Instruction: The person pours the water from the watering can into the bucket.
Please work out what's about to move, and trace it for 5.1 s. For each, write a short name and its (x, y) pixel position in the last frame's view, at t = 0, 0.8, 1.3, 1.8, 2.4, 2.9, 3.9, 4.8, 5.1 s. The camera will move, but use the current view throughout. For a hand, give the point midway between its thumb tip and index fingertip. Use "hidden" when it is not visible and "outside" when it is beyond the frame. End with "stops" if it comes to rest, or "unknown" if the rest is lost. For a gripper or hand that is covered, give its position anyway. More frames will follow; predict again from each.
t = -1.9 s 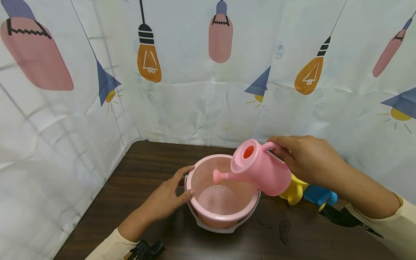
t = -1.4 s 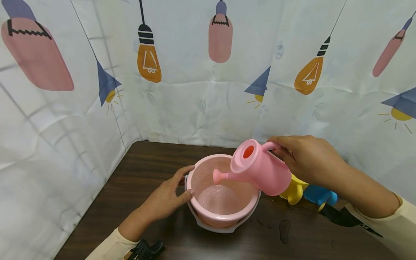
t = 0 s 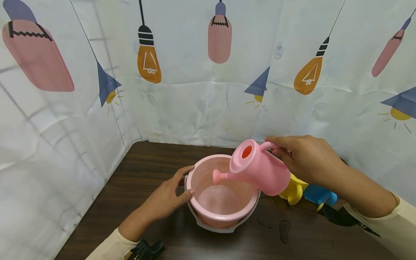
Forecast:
pink watering can: (260, 168) (259, 168) (258, 168) (257, 167) (260, 168) (265, 169) (278, 174) (273, 177) (270, 179)
right hand: (264, 149) (262, 147) (258, 146) (257, 146) (265, 148) (275, 151) (301, 175) (286, 188) (280, 192)

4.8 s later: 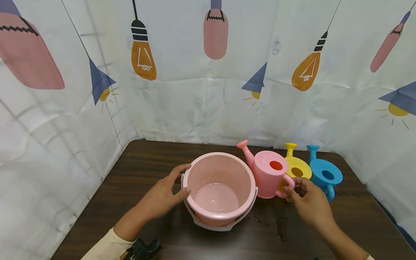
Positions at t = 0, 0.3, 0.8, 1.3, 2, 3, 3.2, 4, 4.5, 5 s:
pink watering can: (270, 175) (268, 177) (265, 177) stops
yellow watering can: (296, 174) (296, 174) (296, 174) (296, 174) (296, 174) (292, 177) (293, 177) (297, 172) (303, 167) (306, 164)
right hand: (283, 186) (278, 189) (273, 193) (271, 194) (281, 195) (292, 194) (294, 195) (310, 188) (323, 182) (330, 177)

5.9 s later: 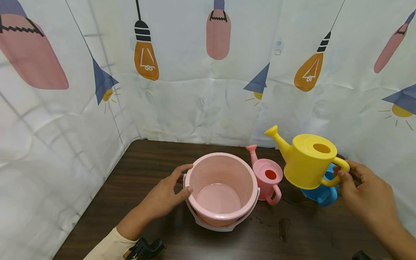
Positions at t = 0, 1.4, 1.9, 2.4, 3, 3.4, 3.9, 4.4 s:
yellow watering can: (310, 162) (294, 169) (288, 170) (284, 171) (281, 171) stops
right hand: (339, 170) (323, 165) (318, 164) (310, 161) (302, 159) (299, 157) (298, 155) (296, 153)

